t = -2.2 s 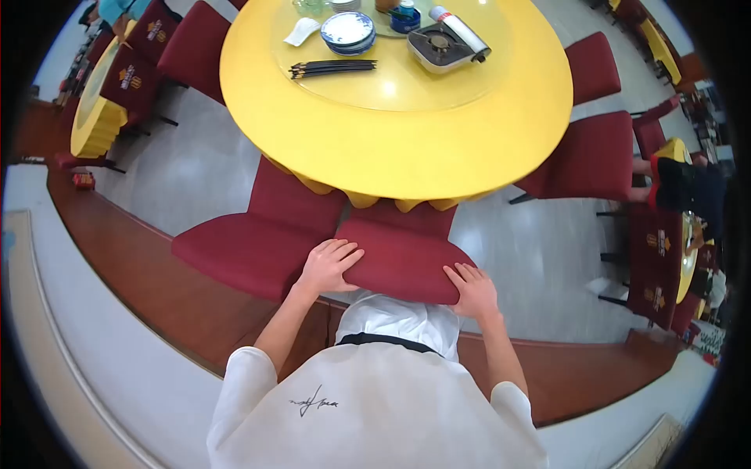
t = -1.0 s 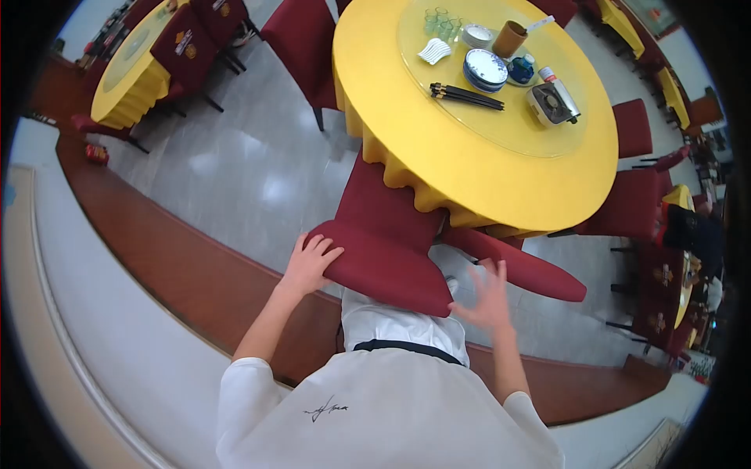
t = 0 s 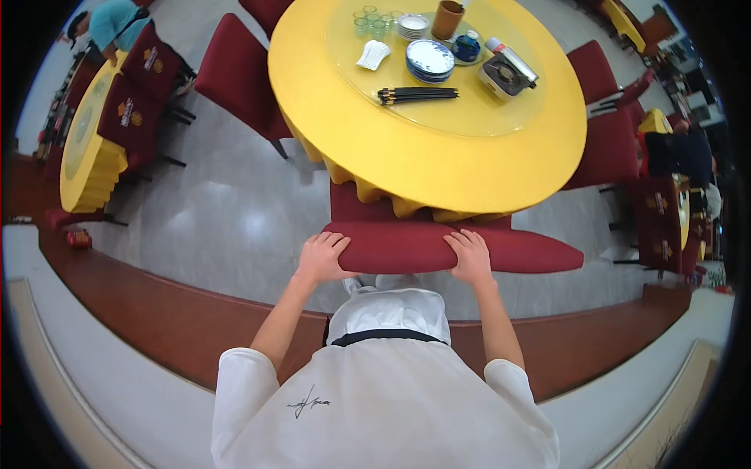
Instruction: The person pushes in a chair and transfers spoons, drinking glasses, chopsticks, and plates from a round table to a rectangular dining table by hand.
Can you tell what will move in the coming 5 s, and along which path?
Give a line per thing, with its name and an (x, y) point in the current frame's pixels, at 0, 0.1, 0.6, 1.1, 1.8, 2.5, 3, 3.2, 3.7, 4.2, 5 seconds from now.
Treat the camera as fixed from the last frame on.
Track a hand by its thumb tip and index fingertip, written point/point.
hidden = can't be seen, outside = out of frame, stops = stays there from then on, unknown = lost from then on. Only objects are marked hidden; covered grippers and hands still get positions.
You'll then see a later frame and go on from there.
dark red covered chair: (393, 237) (391, 235) (393, 234) (382, 234) (356, 225) (364, 228) stops
left hand: (358, 270)/(348, 241) (359, 268)/(348, 239) (359, 270)/(351, 241) (353, 270)/(343, 240) (279, 218)/(282, 217) (297, 104)/(298, 105) (335, 57)/(337, 62) (334, 54)/(339, 62) (346, 47)/(348, 57) (366, 55)/(365, 48) (361, 57)/(365, 41)
right hand: (452, 264)/(449, 237) (454, 264)/(448, 237) (455, 264)/(451, 242) (443, 263)/(444, 240) (331, 263)/(330, 230) (339, 258)/(353, 223) (364, 106)/(365, 108) (369, 63)/(375, 64) (365, 42)/(386, 40) (372, 45)/(391, 48) (373, 43)/(389, 50)

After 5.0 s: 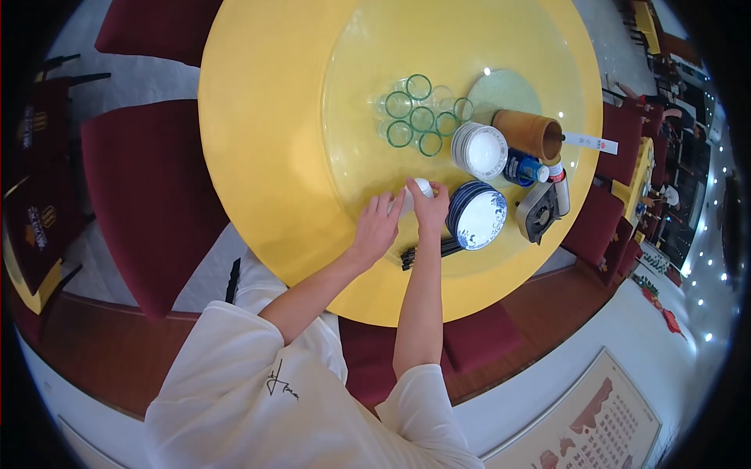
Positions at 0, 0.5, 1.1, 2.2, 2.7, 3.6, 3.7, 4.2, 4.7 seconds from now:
stack of white ceramic spoons: (414, 193) (415, 193) (413, 198) (390, 263) (368, 371) (176, 397) (159, 392) (92, 324) hidden
left hand: (391, 225)/(402, 191) (391, 227)/(402, 193) (399, 214)/(401, 184) (404, 298)/(401, 291) (375, 397)/(370, 390) (185, 416)/(191, 409) (167, 411)/(173, 404) (91, 349)/(100, 345) unknown
right hand: (409, 180)/(429, 185) (411, 183)/(429, 185) (411, 187)/(427, 188) (402, 255)/(411, 234) (386, 392)/(392, 385) (155, 414)/(151, 408) (137, 405)/(133, 399) (67, 322)/(65, 315) unknown

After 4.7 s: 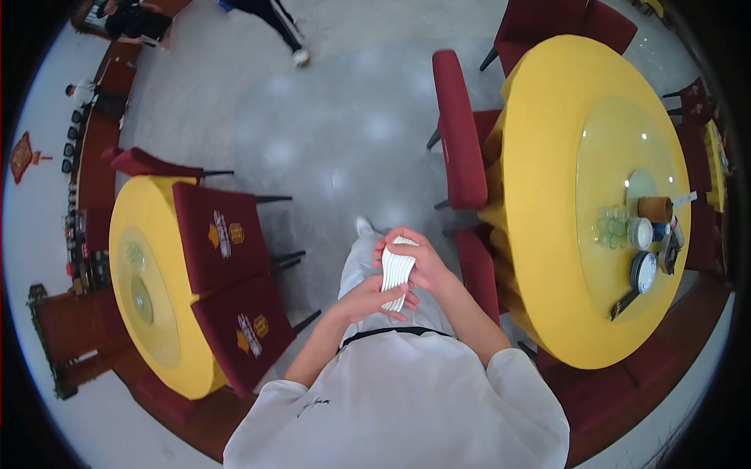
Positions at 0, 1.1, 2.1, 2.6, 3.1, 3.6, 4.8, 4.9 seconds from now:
stack of white ceramic spoons: (397, 273) outside outside outside outside outside outside outside
left hand: (406, 286)/(414, 290) outside outside outside outside outside outside outside
right hand: (390, 247)/(388, 244) outside outside outside outside outside outside outside

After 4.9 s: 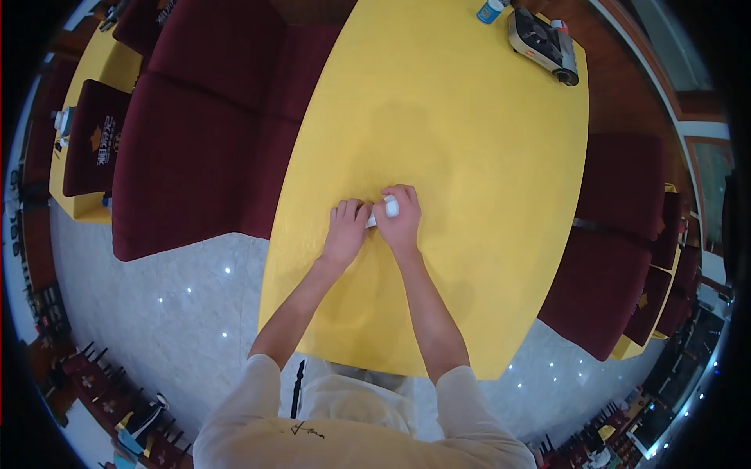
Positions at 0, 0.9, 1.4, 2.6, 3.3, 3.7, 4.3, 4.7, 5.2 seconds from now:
stack of white ceramic spoons: (384, 210) (371, 197) (364, 198) (403, 234) hidden hidden hidden hidden hidden
left hand: (364, 227)/(369, 206) (368, 214)/(363, 181) (362, 216)/(355, 188) (380, 352)/(383, 350) (360, 426)/(357, 425) (381, 461)/(380, 459) outside outside outside
right hand: (382, 201)/(386, 192) (374, 194)/(380, 173) (367, 200)/(377, 175) (407, 392)/(425, 382) (316, 466)/(315, 462) (285, 466)/(283, 462) (258, 466)/(257, 463) outside outside

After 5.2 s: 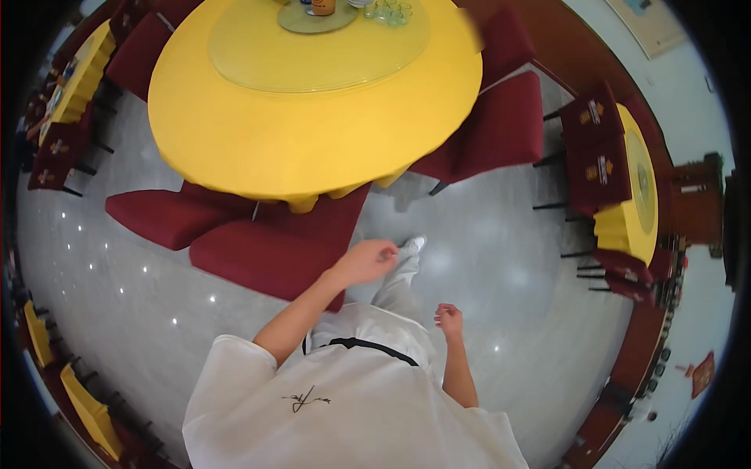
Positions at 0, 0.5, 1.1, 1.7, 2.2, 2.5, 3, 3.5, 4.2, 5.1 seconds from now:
round glass turntable: (319, 33) (319, 33) (312, 32) (317, 28) (323, 21) stops
pair of green-rimmed drinking glasses: (394, 16) (394, 16) (394, 16) (394, 16) (394, 16) (394, 16) (394, 16) (332, 8) (331, 26) (404, 49)
pair of green-rimmed drinking glasses: (400, 8) (400, 8) (400, 8) (400, 8) (400, 8) (400, 8) (400, 8) (400, 8) (352, 22) (417, 44)
left hand: (394, 261)/(394, 254) (374, 167)/(363, 166) (360, 69)/(336, 63) (328, 75)/(307, 64) (362, 57)/(343, 49) (366, 50)/(347, 46) (365, 49)/(346, 45) (335, 26)/(323, 25) (332, 39)/(329, 36) (402, 69)/(399, 66)
right hand: (440, 309)/(438, 305) (457, 144)/(456, 142) (406, 75)/(411, 66) (388, 66)/(393, 46) (380, 67)/(375, 51) (400, 46)/(401, 31) (395, 56)/(390, 40) (368, 32)/(369, 23) (352, 34)/(353, 32) (419, 60)/(414, 57)

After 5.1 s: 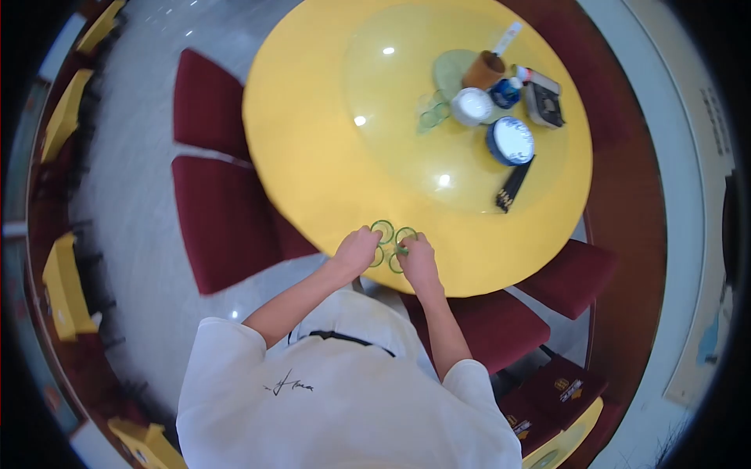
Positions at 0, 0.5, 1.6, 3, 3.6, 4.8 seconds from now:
pair of green-rimmed drinking glasses: (378, 243) (214, 401) (75, 364) (47, 322) (55, 329) (55, 328)
pair of green-rimmed drinking glasses: (402, 250) (203, 408) (65, 362) (41, 315) (52, 326) (53, 326)
left hand: (369, 248)/(373, 242) (250, 373)/(251, 367) (98, 356)/(97, 353) (60, 317)/(60, 317) (66, 321)/(66, 320) (66, 321)/(66, 321)
right hand: (401, 255)/(403, 247) (263, 360)/(257, 354) (91, 346)/(90, 343) (53, 304)/(53, 304) (62, 314)/(62, 314) (64, 317)/(65, 318)

